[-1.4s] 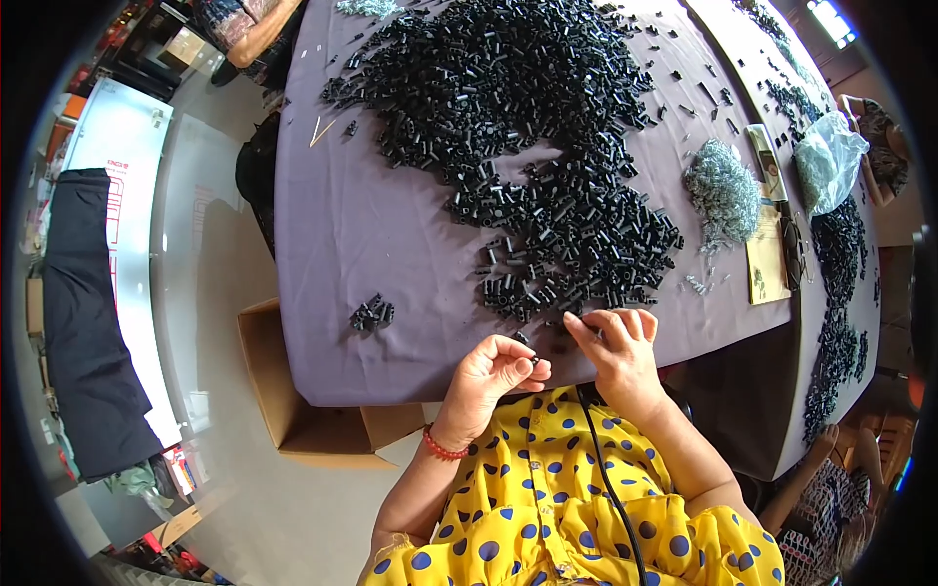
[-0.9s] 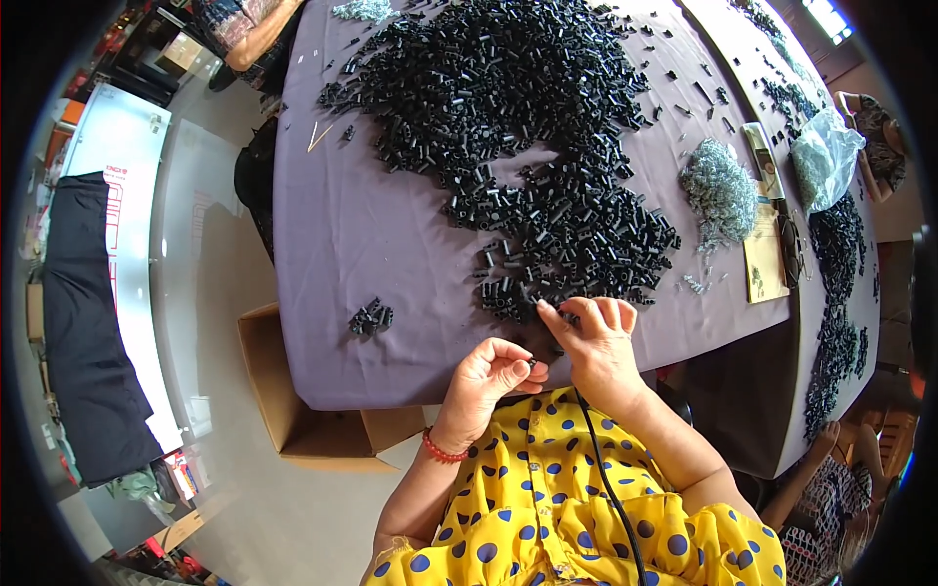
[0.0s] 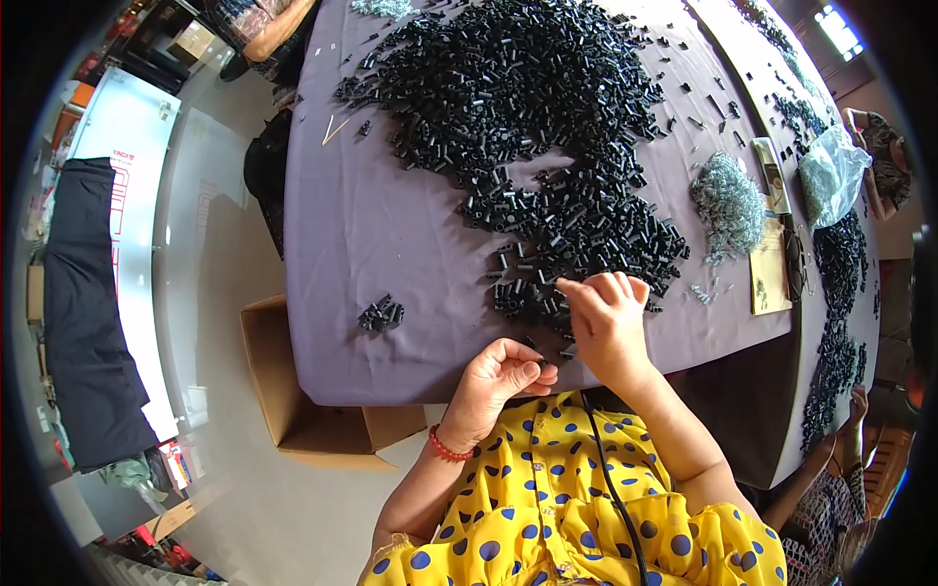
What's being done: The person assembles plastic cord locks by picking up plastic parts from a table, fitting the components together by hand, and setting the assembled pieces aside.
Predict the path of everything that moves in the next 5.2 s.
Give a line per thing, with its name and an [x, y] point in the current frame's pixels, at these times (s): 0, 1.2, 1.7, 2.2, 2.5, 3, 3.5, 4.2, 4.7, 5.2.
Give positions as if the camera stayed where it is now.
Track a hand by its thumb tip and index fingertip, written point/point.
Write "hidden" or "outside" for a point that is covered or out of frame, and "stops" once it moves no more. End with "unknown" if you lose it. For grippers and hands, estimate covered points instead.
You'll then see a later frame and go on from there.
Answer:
black cord lock body: [541, 365] [543, 365] [541, 365] [538, 366] [536, 367] [536, 367] [535, 367] [535, 336] [525, 335] [562, 344]
black cord lock plunger: hidden hidden hidden hidden hidden hidden hidden [571, 287] [556, 308] [586, 324]
right hand: [578, 306]/[563, 284] [582, 336]/[576, 322] [597, 345]/[582, 311] [612, 361]/[600, 335] [600, 351]/[588, 316] [607, 294]/[610, 270] [613, 270]/[616, 262] [587, 277]/[572, 282] [568, 298]/[556, 294] [595, 321]/[585, 312]

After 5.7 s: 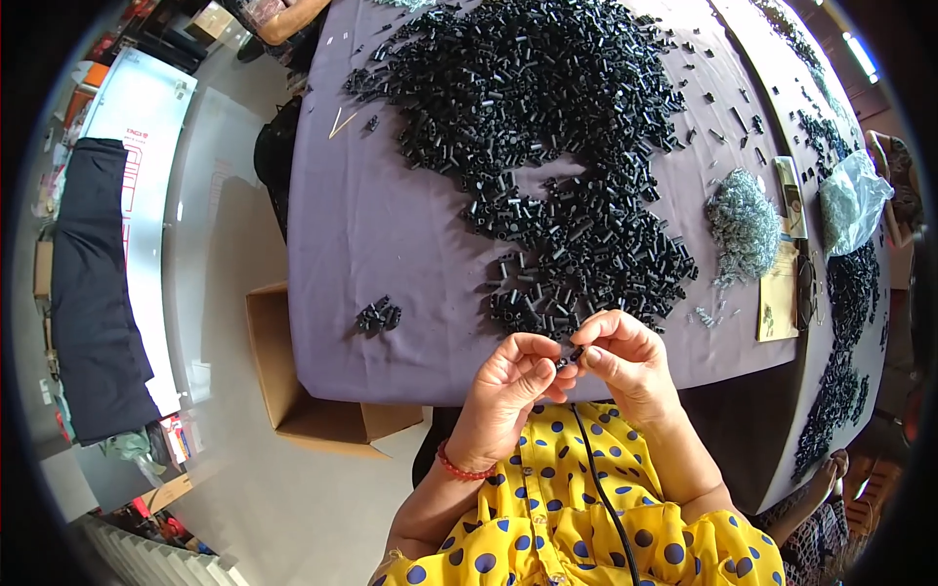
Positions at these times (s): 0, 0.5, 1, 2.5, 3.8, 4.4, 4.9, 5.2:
black cord lock body: [561, 363] [559, 368] [564, 367] [573, 379] [576, 370] [579, 372] hidden hidden
black cord lock plunger: [576, 353] [570, 355] [571, 360] [576, 373] [578, 365] [580, 368] hidden hidden
left hand: [543, 364]/[554, 350] [545, 368]/[551, 350] [551, 368]/[555, 352] [562, 379]/[567, 354] [562, 365]/[574, 342] [563, 364]/[572, 340] [482, 345]/[457, 316] [390, 317]/[373, 302]
right hand: [587, 352]/[582, 334] [583, 351]/[575, 337] [582, 358]/[574, 344] [580, 373]/[576, 364] [566, 386]/[577, 351] [569, 383]/[574, 353] [572, 374]/[570, 343] [584, 374]/[571, 365]

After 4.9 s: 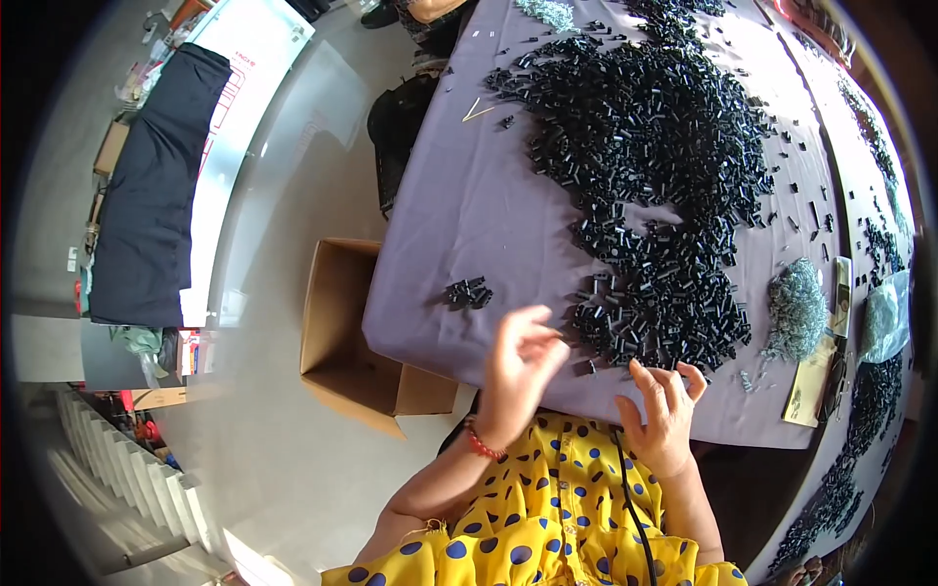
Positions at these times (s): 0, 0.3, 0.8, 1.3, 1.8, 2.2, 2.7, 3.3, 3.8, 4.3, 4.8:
black cord lock body: hidden hidden hidden hidden hidden [627, 401] [634, 402] [639, 400] [643, 401] [635, 404] [597, 380]
left hand: [557, 346]/[543, 313] [477, 296]/[469, 277] [584, 373]/[590, 360] [613, 383]/[621, 372] [617, 394]/[627, 380] [625, 404]/[635, 384] [623, 394]/[631, 388] [628, 401]/[632, 390] [630, 401]/[635, 391] [626, 397]/[632, 391] [591, 375]/[604, 369]
right hand: [625, 397]/[634, 367] [633, 402]/[627, 388] [626, 416]/[623, 399] [655, 401]/[661, 380] [733, 396]/[733, 372] [724, 387]/[733, 386] [651, 408]/[657, 409] [648, 402]/[654, 399] [647, 408]/[654, 395] [641, 406]/[645, 396] [645, 387]/[644, 366]

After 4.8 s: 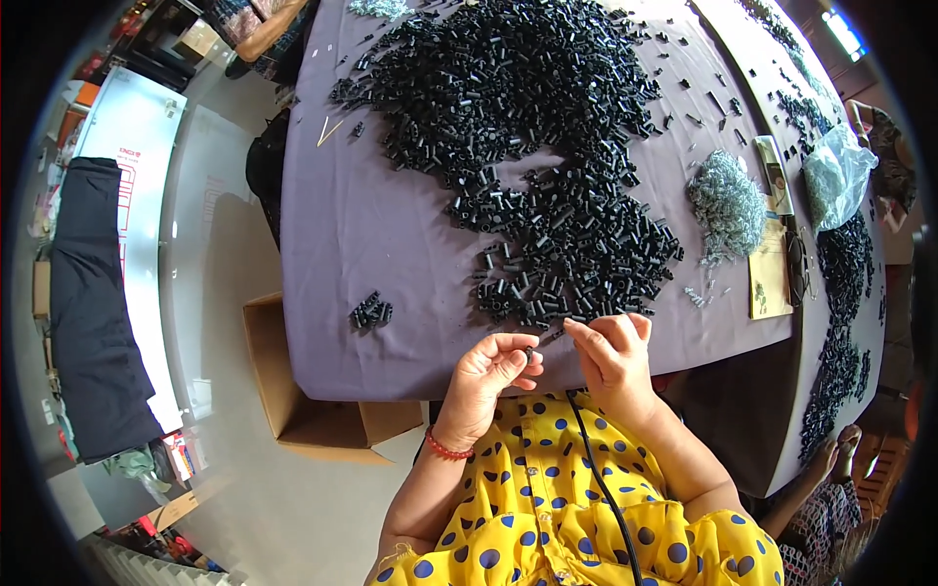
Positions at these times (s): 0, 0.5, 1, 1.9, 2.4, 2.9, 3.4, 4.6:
black cord lock body: [528, 353] [532, 351] [533, 353] [548, 355] [555, 362] stops
black cord lock plunger: hidden hidden hidden [569, 336] [566, 349] [564, 355] stops
left hand: [519, 351]/[532, 339] [521, 351]/[533, 338] [524, 352]/[535, 339] [537, 355]/[545, 338] [544, 363]/[548, 341] [548, 369]/[549, 346] stops
right hand: [583, 342]/[571, 323] [539, 292]/[541, 285] [542, 304]/[543, 292] [580, 333]/[570, 322] [575, 340]/[572, 339] [576, 341]/[573, 345] [574, 343]/[566, 342] [573, 348]/[561, 345]

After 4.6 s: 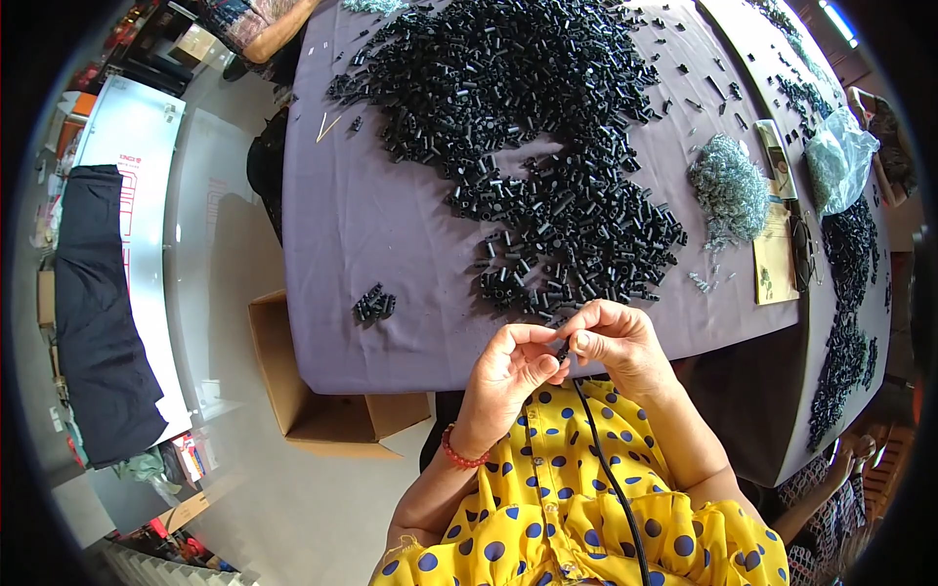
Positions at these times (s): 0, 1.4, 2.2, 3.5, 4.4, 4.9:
left hand: [551, 358]/[552, 336] [546, 342]/[549, 324] [547, 350]/[553, 319] [554, 348]/[559, 322] [556, 354]/[568, 329] [430, 317]/[397, 301]
right hand: [576, 335]/[565, 332] [561, 361]/[560, 319] [558, 372]/[555, 331] [558, 370]/[560, 328] [557, 382]/[562, 349] [576, 351]/[565, 331]

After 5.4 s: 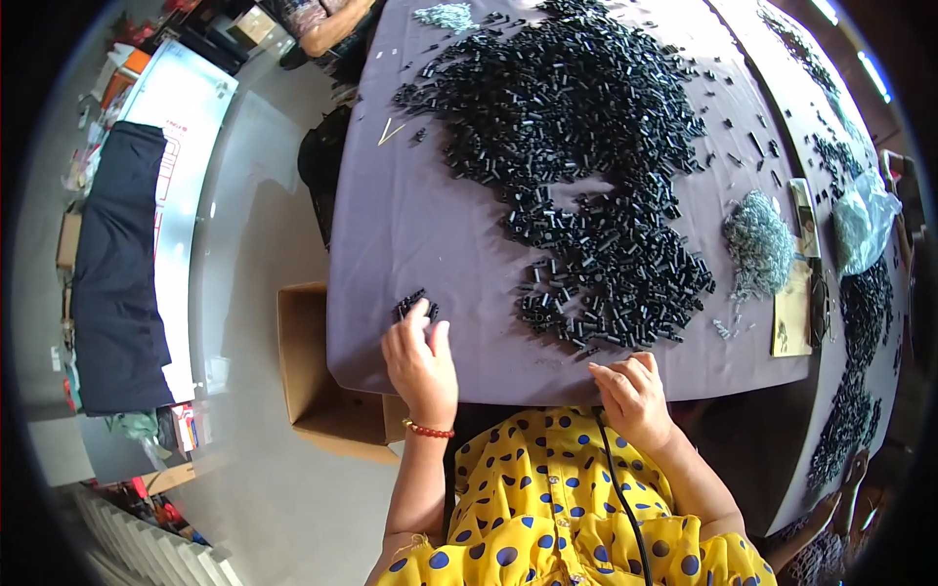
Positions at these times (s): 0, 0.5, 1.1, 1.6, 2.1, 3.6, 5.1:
left hand: [443, 323]/[425, 303] [540, 324]/[536, 311] [540, 343]/[542, 339] [563, 344]/[563, 336] [575, 347]/[582, 340] [560, 348]/[569, 343] [585, 368]/[592, 364]
right hand: [604, 381]/[594, 367] [602, 375]/[593, 365] [582, 378]/[572, 355] [624, 355]/[630, 319] [644, 337]/[648, 303] [614, 358]/[618, 343] [646, 346]/[663, 317]

